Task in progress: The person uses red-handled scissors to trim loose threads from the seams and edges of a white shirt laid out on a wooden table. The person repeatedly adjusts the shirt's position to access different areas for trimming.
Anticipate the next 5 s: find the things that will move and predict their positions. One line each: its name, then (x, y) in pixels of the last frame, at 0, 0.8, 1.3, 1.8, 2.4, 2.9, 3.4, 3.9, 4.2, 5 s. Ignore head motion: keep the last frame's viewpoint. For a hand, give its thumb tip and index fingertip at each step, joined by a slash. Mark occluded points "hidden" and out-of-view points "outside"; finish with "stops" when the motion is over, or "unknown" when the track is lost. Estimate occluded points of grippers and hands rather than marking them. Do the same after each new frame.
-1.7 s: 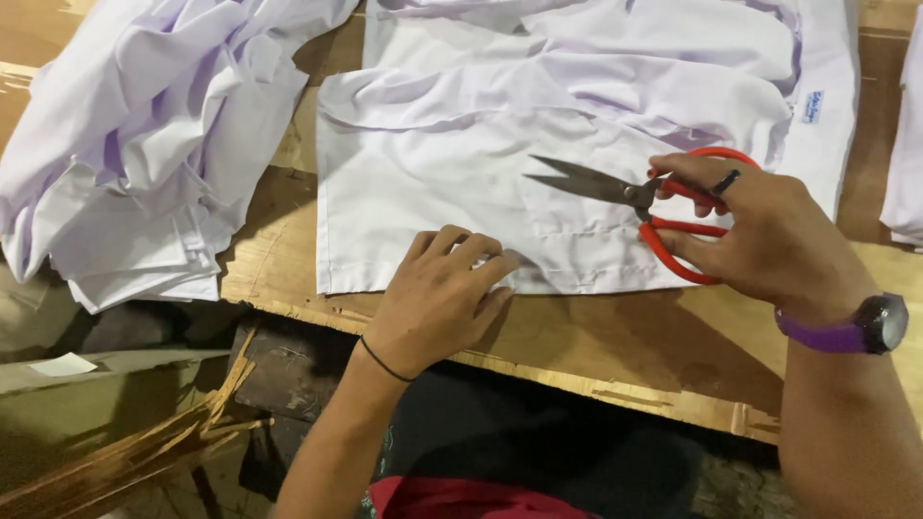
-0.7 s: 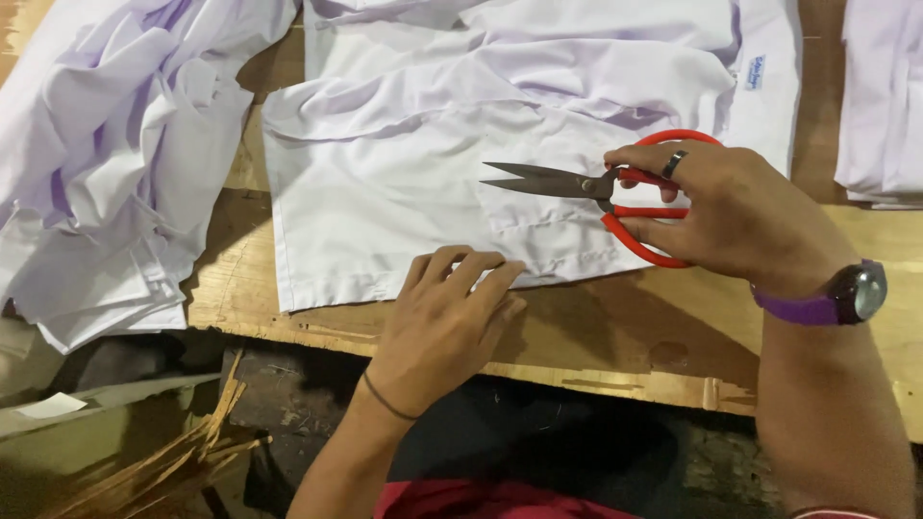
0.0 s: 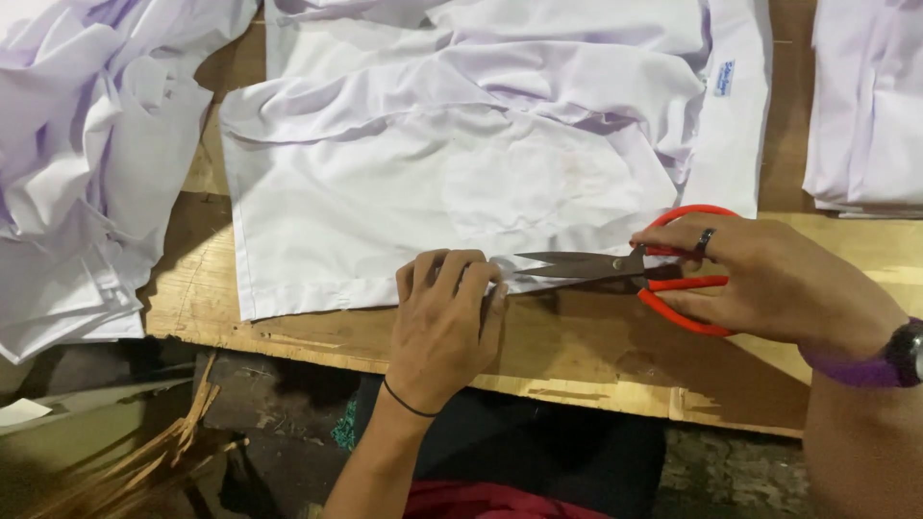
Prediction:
red-handled scissors: (635, 265) (629, 279) (626, 279) (617, 281) (612, 283) (608, 282) (599, 284) (552, 270) (544, 274) (547, 276)
left hand: (500, 286)/(495, 281) (497, 288)/(497, 288) (490, 289)/(496, 290) (500, 285)/(498, 285) (497, 282)/(496, 285) (494, 283)/(496, 286) (437, 275)/(452, 278) (415, 276)/(430, 287) (413, 270)/(432, 282) (411, 271)/(437, 274)
right hand: (668, 304)/(632, 247) (666, 315)/(628, 260) (666, 309)/(631, 258) (648, 312)/(625, 260) (649, 314)/(625, 262) (643, 314)/(616, 262) (635, 311)/(601, 260) (590, 294)/(556, 249) (581, 300)/(546, 253) (581, 300)/(547, 254)

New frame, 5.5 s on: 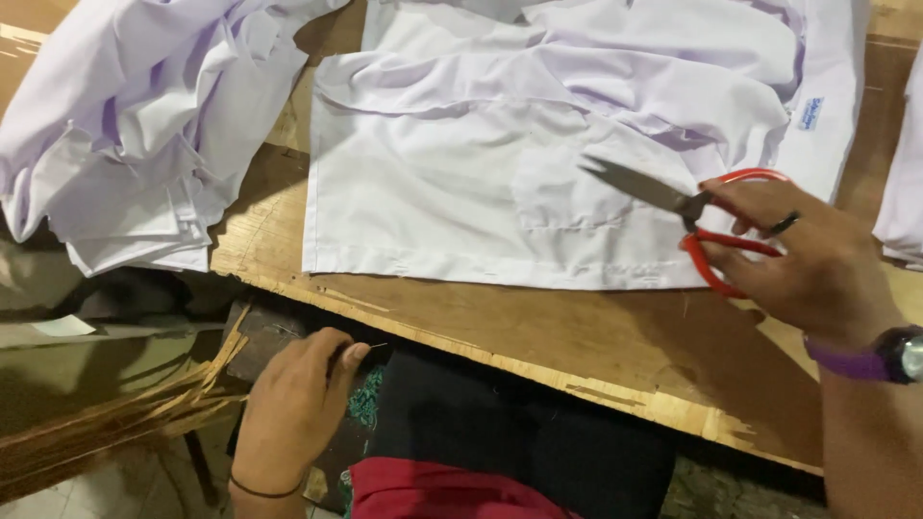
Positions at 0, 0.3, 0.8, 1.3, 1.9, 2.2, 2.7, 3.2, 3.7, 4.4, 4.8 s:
red-handled scissors: (689, 209) (730, 182) (795, 161) (827, 234) (795, 285) (793, 280) (789, 282) (785, 280) (776, 280) (770, 279) (763, 278)
white shirt with blue collar label: (570, 130) (570, 130) (572, 130) (562, 129) (551, 127) stops
left hand: (362, 355)/(347, 361) (361, 323)/(347, 297) (598, 298)/(606, 274) (641, 281)/(636, 272) (633, 269)/(621, 274) (620, 251)/(623, 273) (624, 248)/(632, 262) (632, 249)/(633, 260) (615, 251)/(632, 263) stops
right hand: (708, 244)/(716, 185) (729, 213)/(769, 154) (791, 189)/(830, 138) (857, 278)/(844, 208) (835, 305)/(783, 258) (850, 308)/(778, 263) (836, 303)/(773, 262) (848, 297)/(770, 259) (842, 296)/(762, 265) (837, 286)/(760, 260) (832, 283)/(753, 263)

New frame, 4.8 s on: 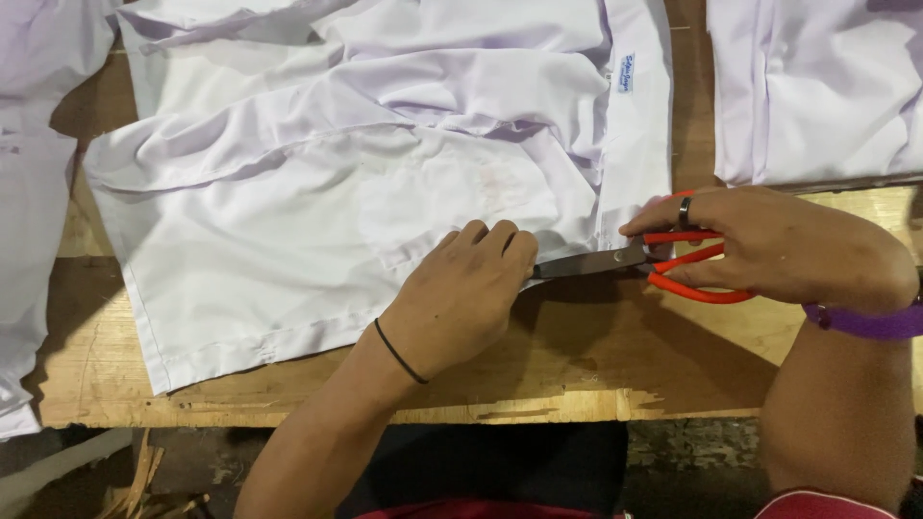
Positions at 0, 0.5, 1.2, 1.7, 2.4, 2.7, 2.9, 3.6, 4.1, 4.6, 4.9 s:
red-handled scissors: (633, 255) (629, 255) (628, 259) (625, 262) (623, 269) (637, 256) (611, 258) (568, 276) (568, 274) stops
left hand: (485, 274)/(508, 275) (507, 265)/(510, 274) (520, 265)/(516, 277) (502, 271)/(509, 278) (522, 270)/(512, 279) (499, 259)/(500, 269) (465, 259)/(457, 277) (445, 279)/(441, 298) (446, 279)/(439, 301) (452, 284)/(446, 303) (407, 244)/(412, 264)
right hand: (690, 248)/(623, 240) (675, 261)/(621, 239) (684, 270)/(618, 244) (677, 271)/(616, 246) (653, 292)/(612, 253) (697, 257)/(629, 229) (652, 278)/(596, 238) (607, 303)/(553, 255) (609, 294)/(553, 253) (607, 287)/(552, 252) (606, 287)/(569, 251)

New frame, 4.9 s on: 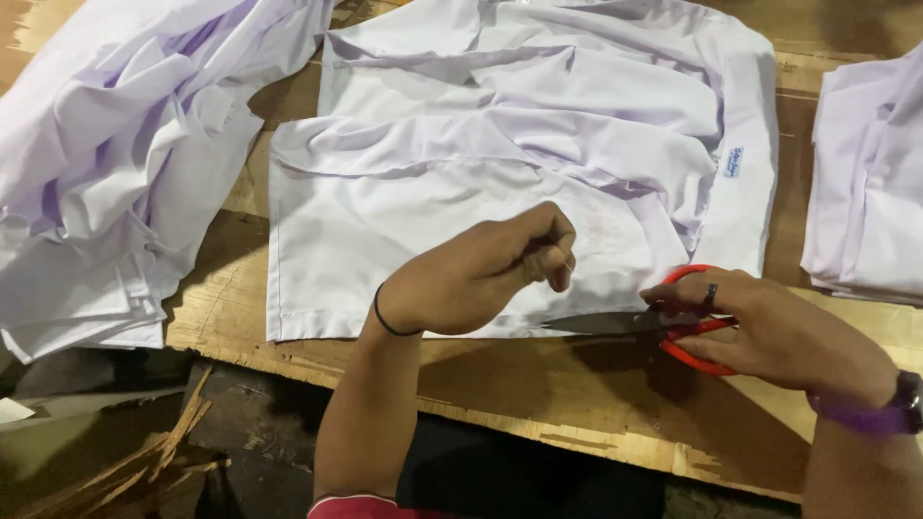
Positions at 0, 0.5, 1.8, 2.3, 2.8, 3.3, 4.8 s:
red-handled scissors: (652, 321) (726, 223) (792, 188) (824, 194) (831, 233) (690, 426) (837, 487)
white shirt with blue collar label: (516, 167) (516, 167) (516, 167) (510, 187) (499, 173) (490, 173) (508, 173)
left hand: (561, 252)/(553, 270) (426, 471)/(432, 476) outside/(614, 513) (646, 335)/(647, 314) (627, 300)/(638, 304) (636, 306)/(634, 312) (733, 448)/(747, 467)
right hand: (681, 342)/(650, 301) (734, 264)/(744, 198) (796, 219)/(825, 167) (818, 233)/(854, 170) (825, 272)/(864, 205) (682, 466)/(714, 408) (807, 517)/(874, 489)

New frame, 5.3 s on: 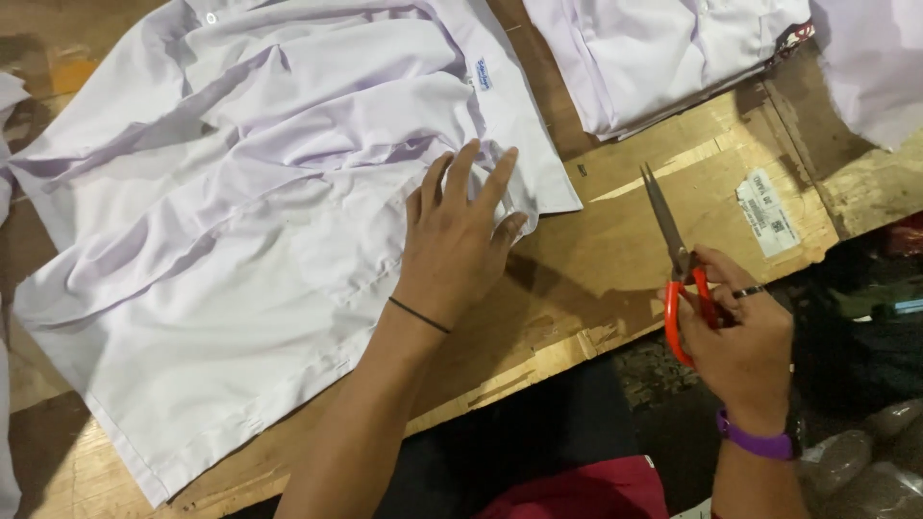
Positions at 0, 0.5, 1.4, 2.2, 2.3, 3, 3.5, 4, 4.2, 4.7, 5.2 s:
red-handled scissors: (682, 264) (632, 244) (551, 224) (549, 192) (547, 185) (554, 172) (679, 241) (656, 299) stops
white shirt with blue collar label: (281, 202) (285, 200) (263, 207) (263, 202) (265, 201) (269, 199) (292, 208) (292, 208) (300, 213) (328, 219) (320, 202)
left hand: (519, 217)/(509, 154) (475, 132)/(482, 145) (469, 131)/(467, 135) (470, 123)/(470, 131) (470, 123)/(470, 131) (455, 112)/(462, 122) (493, 369)/(517, 354) (237, 501)/(207, 454) (241, 501)/(224, 467) (167, 489)/(165, 476) (160, 448)/(147, 439)
right hand: (667, 301)/(701, 252) (620, 284)/(645, 234) (571, 250)/(569, 209) (568, 227)/(580, 181) (570, 220)/(580, 174) (567, 207)/(583, 160) (679, 263)/(685, 234) (545, 228)/(516, 218) (559, 232)/(529, 228) (570, 190)/(567, 187) (528, 167)/(514, 165)

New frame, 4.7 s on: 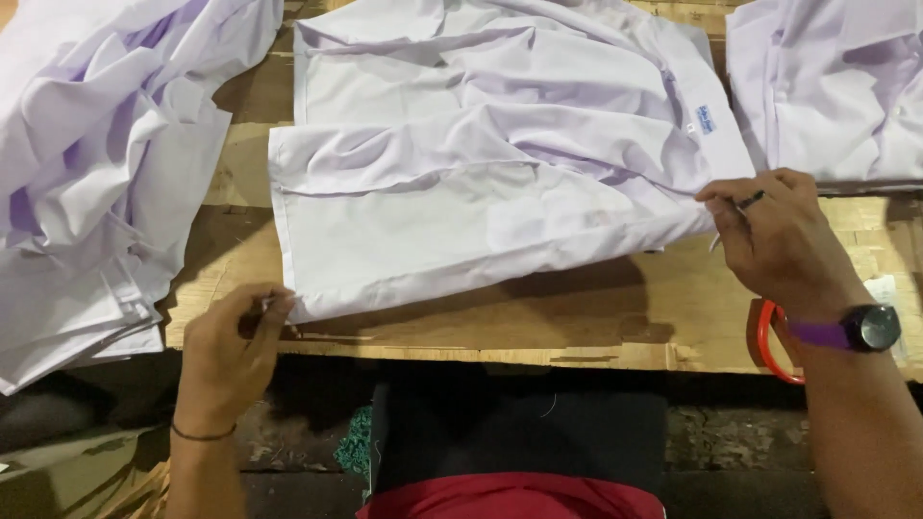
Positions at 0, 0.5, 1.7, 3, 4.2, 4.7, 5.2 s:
red-handled scissors: (769, 320) (769, 320) (792, 290) (521, 363) (501, 374) (506, 345) (508, 347)
white shirt with blue collar label: (498, 151) (485, 140) (476, 147) (489, 146) (490, 147) (487, 146) (491, 140)
left hand: (289, 305)/(288, 295) (295, 271)/(287, 262) (384, 259)/(378, 249) (454, 248)/(453, 248) (459, 260)/(461, 255) (453, 261)/(460, 254) (461, 267)/(469, 258)
right hand: (715, 207)/(711, 205) (670, 183)/(655, 179) (789, 326)/(822, 294) (575, 377)/(510, 356) (557, 347)/(483, 373) (556, 337)/(506, 335) (557, 328)/(504, 330)

